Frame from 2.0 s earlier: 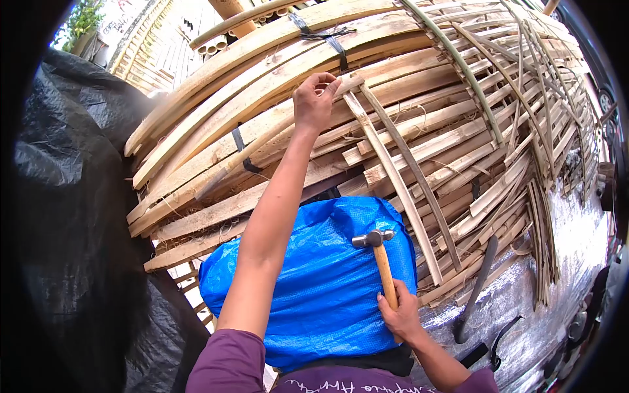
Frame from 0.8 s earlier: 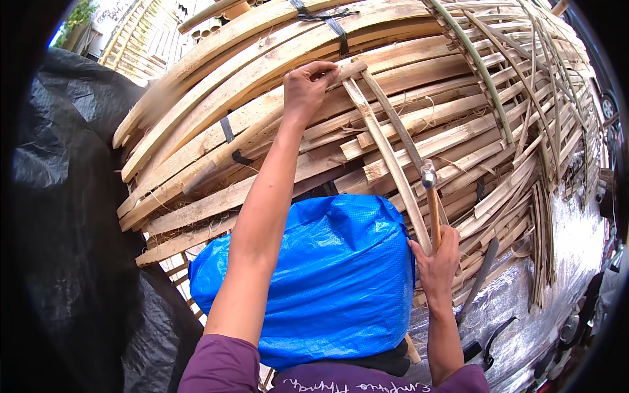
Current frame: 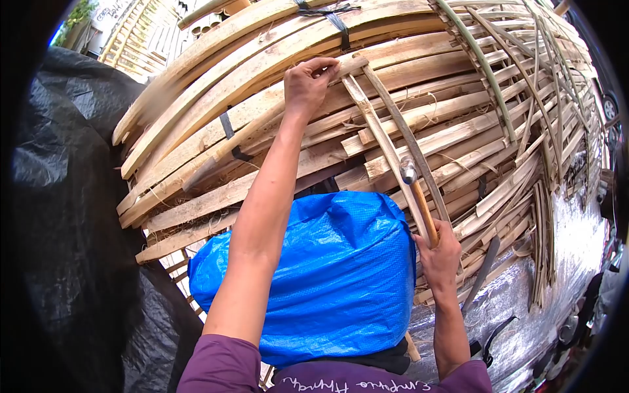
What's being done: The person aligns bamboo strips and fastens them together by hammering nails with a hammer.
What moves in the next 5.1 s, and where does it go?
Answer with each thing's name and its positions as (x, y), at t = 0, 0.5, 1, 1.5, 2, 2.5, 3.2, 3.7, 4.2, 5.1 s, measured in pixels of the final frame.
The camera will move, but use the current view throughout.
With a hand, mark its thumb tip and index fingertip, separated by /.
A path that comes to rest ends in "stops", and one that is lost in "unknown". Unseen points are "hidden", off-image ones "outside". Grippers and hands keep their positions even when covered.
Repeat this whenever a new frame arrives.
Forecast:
ball-peen hammer with wooden handle: (419, 197) (417, 197) (416, 195) (418, 194) (418, 195) (419, 193) (419, 192) (418, 191) (454, 175) (372, 78)
left hand: (337, 68)/(336, 63) (336, 68)/(334, 62) (337, 69)/(335, 63) (338, 69)/(336, 62) (336, 69)/(335, 63) (337, 68)/(337, 62) (336, 68)/(335, 61) (336, 68)/(336, 60) (336, 68)/(336, 61) (340, 66)/(318, 55)
right hand: (416, 236)/(430, 223) (415, 237)/(429, 225) (416, 236)/(429, 223) (417, 235)/(429, 222) (416, 235)/(428, 222) (416, 234)/(429, 221) (415, 233)/(428, 221) (416, 232)/(428, 221) (437, 213)/(446, 210) (381, 106)/(389, 109)

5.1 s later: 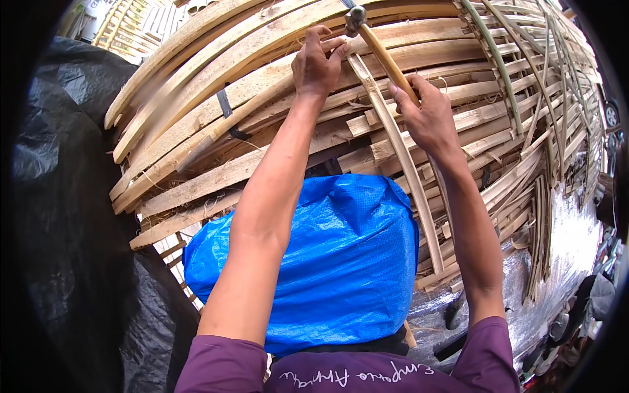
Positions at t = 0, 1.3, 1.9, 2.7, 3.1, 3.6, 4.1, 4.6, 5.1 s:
ball-peen hammer with wooden handle: (383, 57) (379, 49) (419, 86) (399, 126) (395, 123) (384, 125) (362, 129) stops
round wooden pole: (263, 99) (263, 99) (263, 98) (258, 93) (259, 88) (244, 101) (232, 112) (233, 113) (234, 102)
pale bamboo strip: (402, 152) (402, 152) (404, 156) (395, 160) (392, 158) (380, 158) (367, 165) stops
darker bamboo strip: (430, 157) (430, 157) (430, 157) (430, 157) (421, 143) (396, 159) (377, 160) (383, 158) (396, 148)
left hand: (348, 44)/(325, 31) (347, 45)/(326, 31) (348, 45)/(329, 37) (346, 39)/(335, 29) (343, 24)/(333, 20) (312, 39)/(304, 36) (304, 51)/(297, 49) (304, 48)/(297, 49) (293, 40)/(299, 39)
right hand: (392, 86)/(399, 90) (386, 83)/(395, 88) (400, 131)/(426, 133) (389, 175)/(410, 165) (387, 174)/(408, 164) (375, 181)/(397, 167) (359, 180)/(381, 167) (369, 178)/(389, 165) (374, 175)/(387, 167)

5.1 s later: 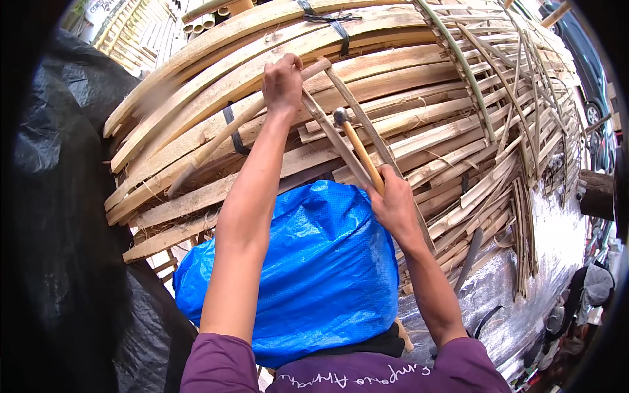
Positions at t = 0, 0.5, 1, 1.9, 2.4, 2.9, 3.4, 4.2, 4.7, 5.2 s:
ball-peen hammer with wooden handle: (357, 144) (351, 139) (338, 154) (337, 163) (363, 200) (398, 252) (417, 251) (420, 250) (441, 257) (444, 249)
round wooden pole: (241, 118) (235, 120) (238, 125) (238, 124) (243, 121) (240, 124) (238, 126) (233, 130) stops
pale bamboo strip: (360, 172) (350, 175) (346, 173) (356, 164) (367, 183) (363, 184) (360, 176) stops
darker bamboo strip: (386, 154) (384, 151) (389, 157) (392, 160) (392, 161) (393, 165) (390, 159) (386, 156) (395, 168) (386, 156)
left hand: (295, 65)/(301, 65) (288, 64)/(293, 63) (290, 66)/(285, 68) (295, 73)/(289, 71) stops
right hand: (366, 182)/(377, 175) (352, 186)/(369, 175) (352, 186)/(363, 179) (360, 189)/(370, 179) (380, 224)/(393, 216) (402, 267)/(411, 266) (401, 267)/(405, 271) (401, 266)/(404, 272) (412, 267)/(420, 270) (423, 257)/(423, 265)

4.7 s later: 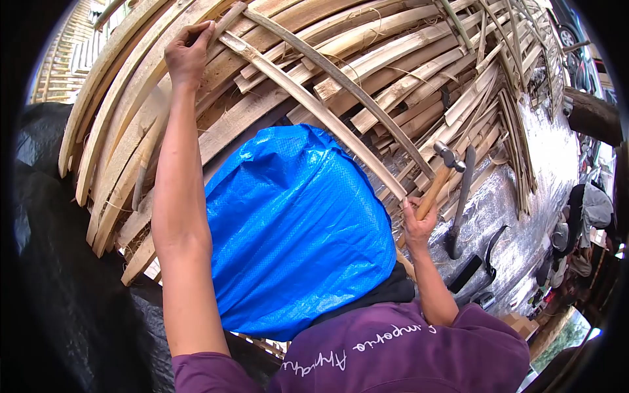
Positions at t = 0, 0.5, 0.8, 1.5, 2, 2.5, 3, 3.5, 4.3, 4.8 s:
ball-peen hammer with wooden handle: (435, 185) (438, 177) (342, 84) (241, 26) (235, 30) (242, 33) (239, 32) (240, 23) (248, 21) (251, 27)
pale bamboo strip: (323, 112) (320, 109) (301, 103) stops
darker bamboo strip: (359, 92) (343, 80) (331, 74) (263, 29) stops
left hand: (212, 25)/(209, 22) (212, 28)/(211, 24) (214, 26)/(213, 24) (219, 26)/(198, 13) (217, 29)/(196, 21) (217, 28)/(195, 22) (219, 27)/(194, 21) (218, 28)/(195, 22) (212, 26)/(189, 22) (215, 26)/(212, 22)
right hand: (406, 201)/(416, 203) (416, 189)/(417, 198) (337, 124)/(346, 120) (255, 51)/(268, 50) (253, 55)/(266, 53) (259, 60)/(271, 58) (254, 58)/(266, 56) (252, 55)/(263, 52) (258, 48)/(267, 47) (260, 55)/(270, 54)

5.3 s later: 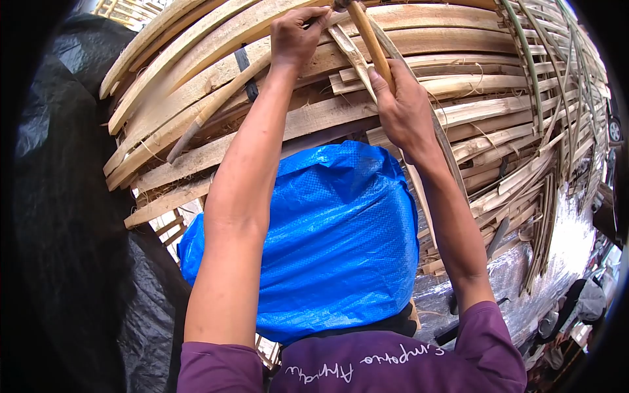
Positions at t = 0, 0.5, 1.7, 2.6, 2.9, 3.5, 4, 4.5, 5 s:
ball-peen hammer with wooden handle: (371, 41) (376, 41) (369, 36) (372, 35) (374, 33) (365, 39) (378, 34) (364, 37) (398, 40)
left hand: (330, 15)/(325, 7) (328, 17)/outside (329, 16)/outside (330, 16)/outside (329, 16)/outside (332, 14)/outside (330, 15)/outside (327, 15)/outside (332, 17)/(327, 7)
right hand: (374, 71)/(378, 72) (376, 69)/(381, 71) (366, 55)/(376, 63) (366, 53)/(377, 59) (365, 53)/(373, 56) (365, 57)/(374, 62) (368, 53)/(379, 61) (364, 56)/(374, 62) (396, 69)/(399, 76)

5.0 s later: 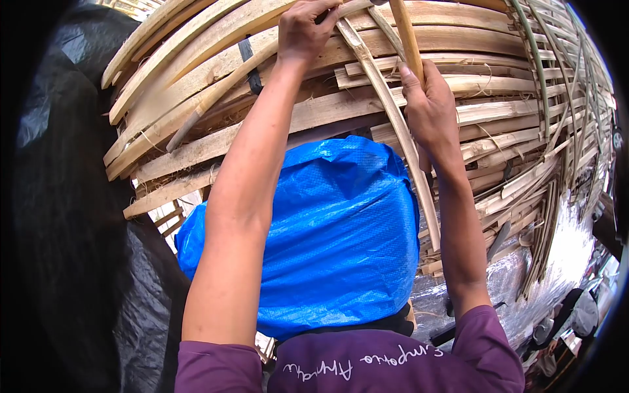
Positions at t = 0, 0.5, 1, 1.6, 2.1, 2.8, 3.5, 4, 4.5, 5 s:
ball-peen hammer with wooden handle: (407, 35) (409, 39) (367, 28) (375, 29) (380, 27) (409, 152) (377, 185) (373, 181) stops
small metal nail: hidden hidden hidden hidden hidden (305, 36) (259, 101) hidden hidden hidden
left hand: (340, 9)/outside (339, 8)/(335, 3) (341, 10)/(334, 5) (340, 10)/(336, 6) (341, 9)/(336, 8) (301, 40)/(287, 24) (255, 104)/(251, 97) (204, 73)/(201, 71) (209, 78)/(207, 70) (214, 89)/(211, 75)
right hand: (404, 65)/(407, 73) (406, 73)/(408, 79) (370, 57)/(378, 61) (371, 56)/(384, 64) (375, 52)/(385, 62) (391, 190)/(390, 187) (356, 220)/(364, 214) (354, 218)/(362, 213) stops

